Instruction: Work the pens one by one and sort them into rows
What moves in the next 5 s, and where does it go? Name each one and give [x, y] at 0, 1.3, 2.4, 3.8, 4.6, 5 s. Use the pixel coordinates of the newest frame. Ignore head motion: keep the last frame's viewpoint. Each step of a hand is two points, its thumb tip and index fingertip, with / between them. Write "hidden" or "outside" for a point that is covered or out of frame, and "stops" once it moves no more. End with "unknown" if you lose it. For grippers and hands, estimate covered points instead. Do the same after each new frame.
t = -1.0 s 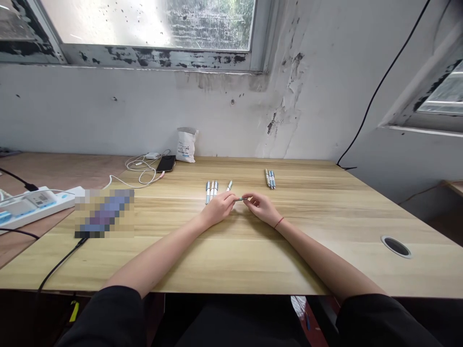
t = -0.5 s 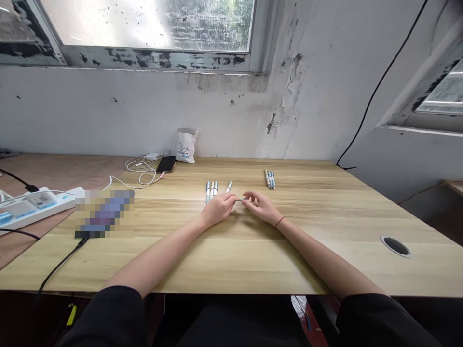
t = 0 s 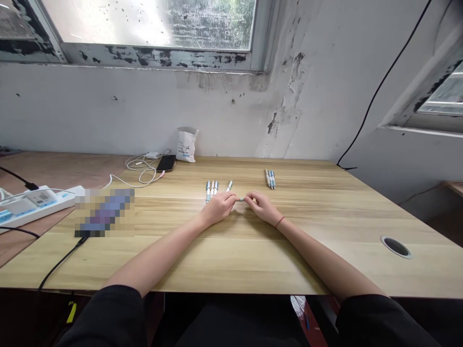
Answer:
white and teal pen: [239, 200] [240, 198] [282, 179] [277, 180] stops
white and green pen: [229, 186] [229, 186] [229, 186] [232, 188] [237, 201] [238, 202]
left hand: [234, 203]/[241, 201] [233, 201]/[236, 197] [230, 201]/[232, 198] [233, 199]/[239, 193] [235, 202]/[237, 200] [237, 206]/[238, 204]
right hand: [246, 199]/[246, 203] [250, 196]/[247, 199] [289, 183]/[290, 187] [238, 205]/[236, 208] [244, 201]/[244, 208] [247, 202]/[245, 207]

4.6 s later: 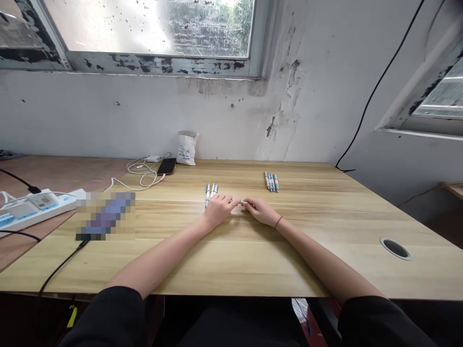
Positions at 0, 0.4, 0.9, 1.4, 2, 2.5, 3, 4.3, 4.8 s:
right hand: [244, 203]/[244, 210] [247, 204]/[245, 209] [247, 203]/[244, 207] [243, 203]/[241, 202] [243, 203]/[241, 205] [243, 203]/[240, 204] [243, 202]/[243, 200] [244, 201]/[241, 202] [247, 198]/[245, 196]

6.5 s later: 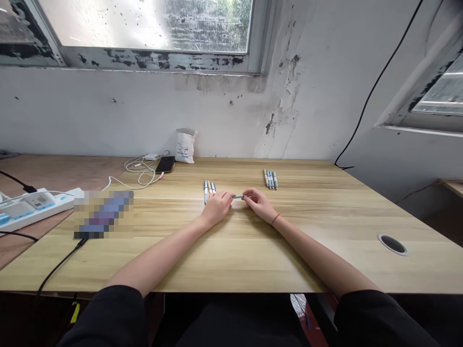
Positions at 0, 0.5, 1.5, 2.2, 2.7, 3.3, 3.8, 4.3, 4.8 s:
white and green pen: [237, 197] [238, 197] [237, 197] [238, 198] [238, 198] [238, 194] [238, 196] [254, 174] [281, 181]
left hand: [232, 199]/[235, 197] [232, 199]/[235, 197] [232, 199]/[236, 197] [233, 200]/[236, 199] [233, 200]/[236, 199] [231, 197]/[233, 194] [230, 197]/[233, 195] [230, 196]/[230, 183] [223, 196]/[219, 193]
right hand: [244, 197]/[244, 195] [244, 198]/[244, 196] [245, 197]/[245, 201] [246, 196]/[248, 205] [246, 199]/[246, 204] [250, 195]/[248, 195] [249, 198]/[249, 202] [270, 181]/[267, 181] [286, 186]/[286, 190]

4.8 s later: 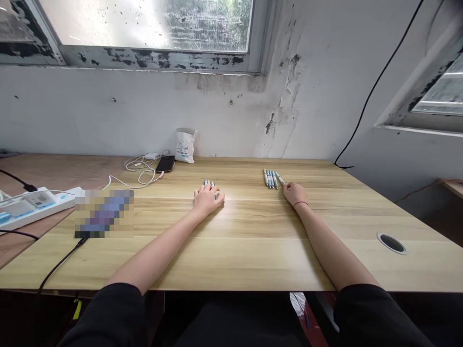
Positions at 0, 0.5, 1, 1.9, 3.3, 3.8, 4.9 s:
white and light blue pen: [213, 183] [217, 188] [225, 185] [236, 200] stops
left hand: [222, 196]/[219, 192] [223, 198]/[222, 197] [229, 194]/[232, 193] [235, 202]/[237, 197] [235, 199]/[238, 197] [237, 203]/[237, 200] [235, 201]/[237, 196]
right hand: [285, 186]/[286, 190] [280, 185]/[280, 187] [259, 189]/[257, 191] [243, 200]/[244, 203] [245, 197]/[241, 198] stops

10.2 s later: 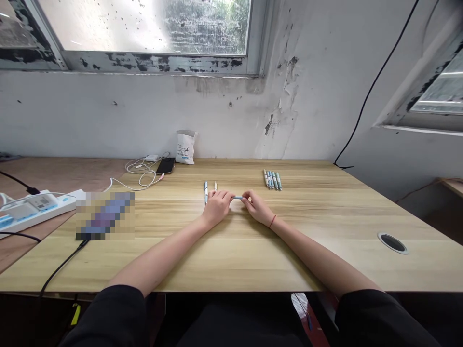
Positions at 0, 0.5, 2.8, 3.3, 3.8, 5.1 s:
white and light blue pen: [237, 198] [238, 198] [297, 180] [286, 183] [283, 182] [282, 182]
white and cream pen: [216, 187] [216, 187] [216, 187] [216, 187] [216, 187] [235, 190]
right hand: [244, 199]/[243, 200] [243, 201]/[244, 202] [302, 189]/[301, 194] [289, 189]/[291, 195] [285, 188]/[287, 195] [245, 198]/[242, 197]

